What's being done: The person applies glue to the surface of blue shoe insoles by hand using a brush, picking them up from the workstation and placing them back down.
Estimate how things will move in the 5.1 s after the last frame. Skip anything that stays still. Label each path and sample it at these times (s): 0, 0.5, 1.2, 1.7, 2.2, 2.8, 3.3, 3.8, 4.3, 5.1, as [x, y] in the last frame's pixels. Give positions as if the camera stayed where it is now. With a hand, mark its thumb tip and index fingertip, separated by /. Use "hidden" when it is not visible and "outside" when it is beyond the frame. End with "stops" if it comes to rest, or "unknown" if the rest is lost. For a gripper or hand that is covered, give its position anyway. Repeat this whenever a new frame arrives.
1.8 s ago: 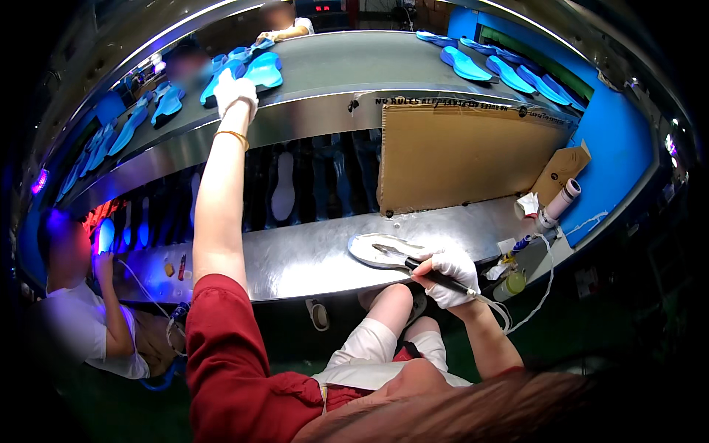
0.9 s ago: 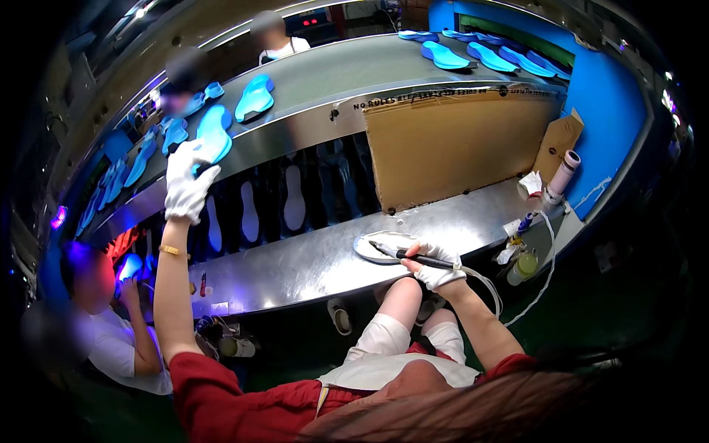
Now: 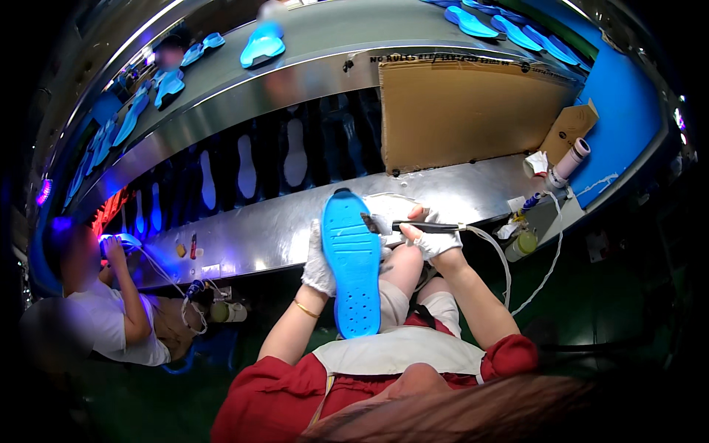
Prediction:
black glue brush with feed tube: [412, 227] [391, 229] [401, 267] [395, 268] [397, 265] [395, 259] [392, 256] [399, 236] [409, 221] [417, 240]
blue shoe sole: [352, 264] [378, 254] [365, 264] [350, 225] [314, 208] [331, 186] [366, 201] [357, 209] [306, 167] [382, 254]
left hand: [310, 220]/[365, 215] [331, 223]/[374, 209] [317, 235]/[367, 230] [317, 229]/[373, 218] [279, 226]/[330, 187] [297, 215]/[355, 184] [356, 182]/[371, 192] [358, 181]/[369, 193] [277, 177]/[306, 162] [350, 226]/[383, 221]
right hand: [404, 228]/[411, 217] [380, 231]/[387, 215] [389, 273]/[393, 265] [386, 271]/[391, 264] [385, 274]/[387, 264] [387, 266]/[388, 257] [378, 269]/[378, 260] [386, 249]/[385, 242] [401, 230]/[405, 222] [401, 241]/[406, 224]

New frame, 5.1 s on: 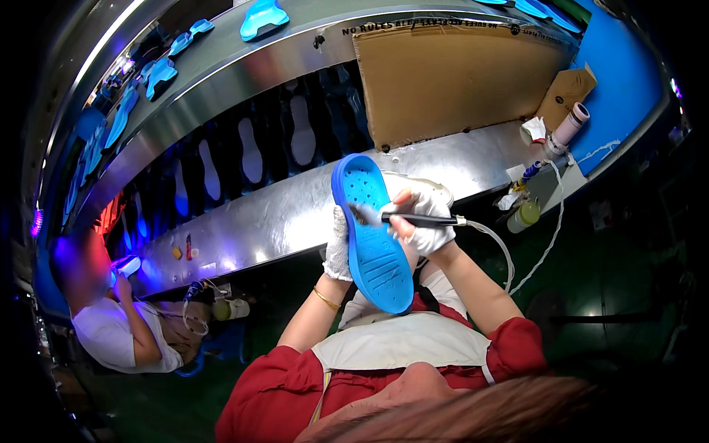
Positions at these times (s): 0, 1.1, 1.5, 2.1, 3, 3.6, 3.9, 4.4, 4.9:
black glue brush with feed tube: [405, 219] [381, 253] [398, 221] [369, 262] [382, 255] [389, 238] [396, 231] [401, 216] [403, 214]
blue shoe sole: [371, 235] [343, 212] [355, 206] [332, 164] [325, 159] [371, 197] [375, 203] [374, 201] [362, 206]
left hand: [335, 209]/[371, 200] [302, 187]/[344, 176] [303, 217]/[356, 199] [292, 202]/[336, 178] [276, 183]/[320, 164] [336, 177]/[371, 182] [343, 178]/[368, 193] [339, 186]/[369, 191] [319, 201]/[355, 194]
right hand: [388, 221]/[392, 202] [373, 259]/[374, 251] [386, 227]/[386, 220] [363, 262]/[363, 253] [374, 267]/[374, 258] [381, 253]/[377, 249] [393, 246]/[389, 244] [396, 231]/[395, 219] [393, 217]/[396, 209]

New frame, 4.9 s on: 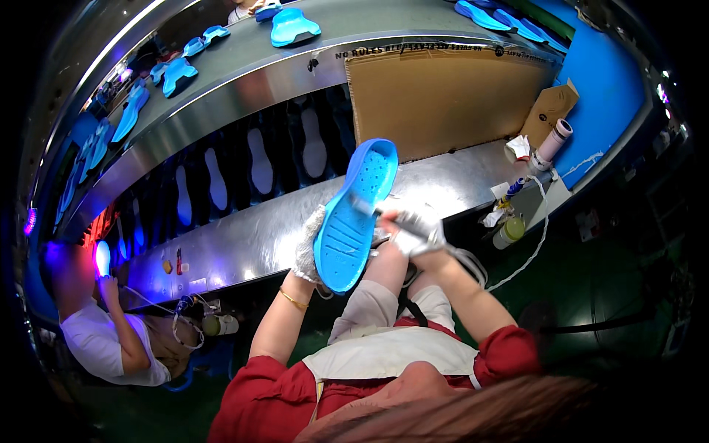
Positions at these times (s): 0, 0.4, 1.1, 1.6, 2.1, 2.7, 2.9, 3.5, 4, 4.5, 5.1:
black glue brush with feed tube: [393, 223] [423, 191] [379, 265] [388, 213] [387, 255] [380, 245] [373, 257] [430, 221] [414, 217] [392, 231] [405, 235]
blue shoe sole: [354, 216] [359, 215] [326, 208] [344, 216] [330, 225] [331, 225] [330, 221] [280, 167] [240, 46] stops
blue shoe sole: [177, 75] [177, 75] [177, 75] [177, 75] [177, 75] [177, 75] [177, 75] [177, 75] [190, 62] [192, 72] [222, 225]
left hand: [314, 209]/[348, 205] [318, 227]/[353, 215] [286, 214]/[334, 202] [303, 216]/[346, 208] [311, 209]/[335, 205] [314, 208]/[338, 203] [316, 209]/[339, 204] [240, 158]/[307, 144] [207, 68]/[201, 51] [205, 82]/[195, 79] [117, 178]/[156, 193]
right hand: [383, 226]/[386, 218] [419, 193]/[421, 189] [374, 279]/[376, 271] [383, 214]/[386, 208] [383, 266]/[386, 255] [373, 254]/[377, 245] [377, 257]/[375, 249] [449, 213]/[441, 213] [419, 219]/[416, 212] [382, 242]/[388, 230] [399, 241]/[404, 227]

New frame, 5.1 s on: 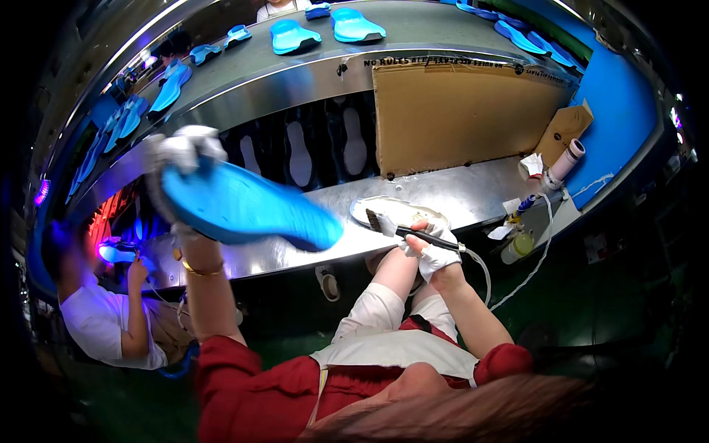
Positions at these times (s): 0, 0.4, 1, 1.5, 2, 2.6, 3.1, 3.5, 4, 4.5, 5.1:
black glue brush with feed tube: [414, 234] [389, 254] [366, 251] [371, 265] [391, 243] [391, 237] [366, 252] [381, 253] [396, 247] [390, 255] [392, 251]
blue shoe sole: [246, 206] [348, 272] [357, 262] [354, 257] [355, 255] [356, 257] [355, 258] [361, 263] [352, 257] stops
left hand: [150, 148]/[189, 167] [306, 226]/[353, 221] [316, 219]/[352, 205] [307, 219]/[354, 204] [299, 221]/[343, 204] [300, 223]/[352, 204] [310, 221]/[356, 206] [315, 220]/[352, 209] [295, 223]/[331, 203] [306, 224]/[348, 207] [308, 222]/[353, 206]
right hand: [409, 239]/[414, 227] [385, 262]/[383, 252] [368, 257]/[361, 251] [377, 280]/[371, 273] [383, 253]/[388, 242] [393, 240]/[393, 233] [371, 266]/[363, 260] [382, 261]/[377, 253] [397, 252]/[398, 244] [384, 262]/[389, 249] [394, 251]/[393, 248]

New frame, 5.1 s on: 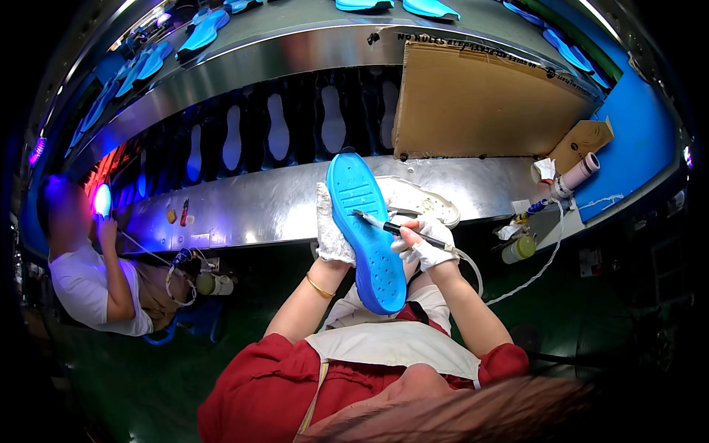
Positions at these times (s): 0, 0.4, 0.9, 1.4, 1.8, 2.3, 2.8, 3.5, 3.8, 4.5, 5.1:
black glue brush with feed tube: [401, 231] [407, 228] [417, 217] [413, 207] [410, 200] [401, 214] [393, 230] [403, 253] [397, 249] [396, 236] [394, 244]
blue shoe sole: [366, 234] [368, 238] [368, 242] [372, 242] [373, 245] [375, 244] [359, 246] [364, 234] [342, 199] [305, 172] [350, 160]
left hand: [317, 189]/[366, 179] [319, 189]/[366, 180] [320, 193]/[370, 185] [328, 202]/[369, 187] [322, 212]/[366, 191] [333, 212]/[370, 194] [309, 205]/[358, 197] [325, 225]/[373, 224] [300, 201]/[361, 184] [257, 198]/[334, 145] [302, 180]/[359, 156]
right hand: [403, 232]/[402, 229] [410, 227]/[405, 221] [420, 221]/[421, 209] [406, 208]/[412, 200] [396, 201]/[409, 193] [388, 216]/[400, 202] [381, 234]/[390, 223] [394, 256]/[399, 250] [387, 253]/[391, 246] [395, 240]/[393, 233] [385, 254]/[386, 245]

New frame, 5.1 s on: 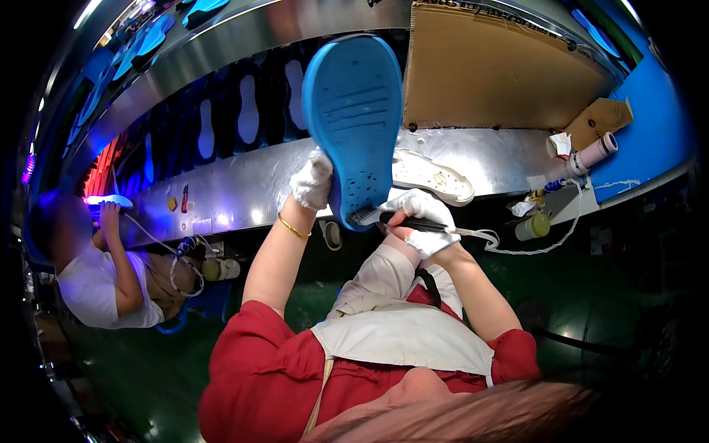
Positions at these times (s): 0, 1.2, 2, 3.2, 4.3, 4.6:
black glue brush with feed tube: [405, 221] [415, 202] [415, 185] [408, 211] [379, 247] [389, 233]
blue shoe sole: [356, 131] [355, 155] [386, 222] [358, 187] [334, 133] [340, 133]
left hand: [301, 156]/[365, 126] [353, 128]/[367, 136] [349, 192]/[394, 187] [298, 183]/[359, 165] [281, 179]/[340, 139] [278, 164]/[344, 132]
right hand: [396, 233]/[396, 223] [406, 216]/[406, 209] [400, 188]/[409, 180] [396, 216]/[397, 207] [374, 250]/[375, 246] [381, 242]/[381, 239]

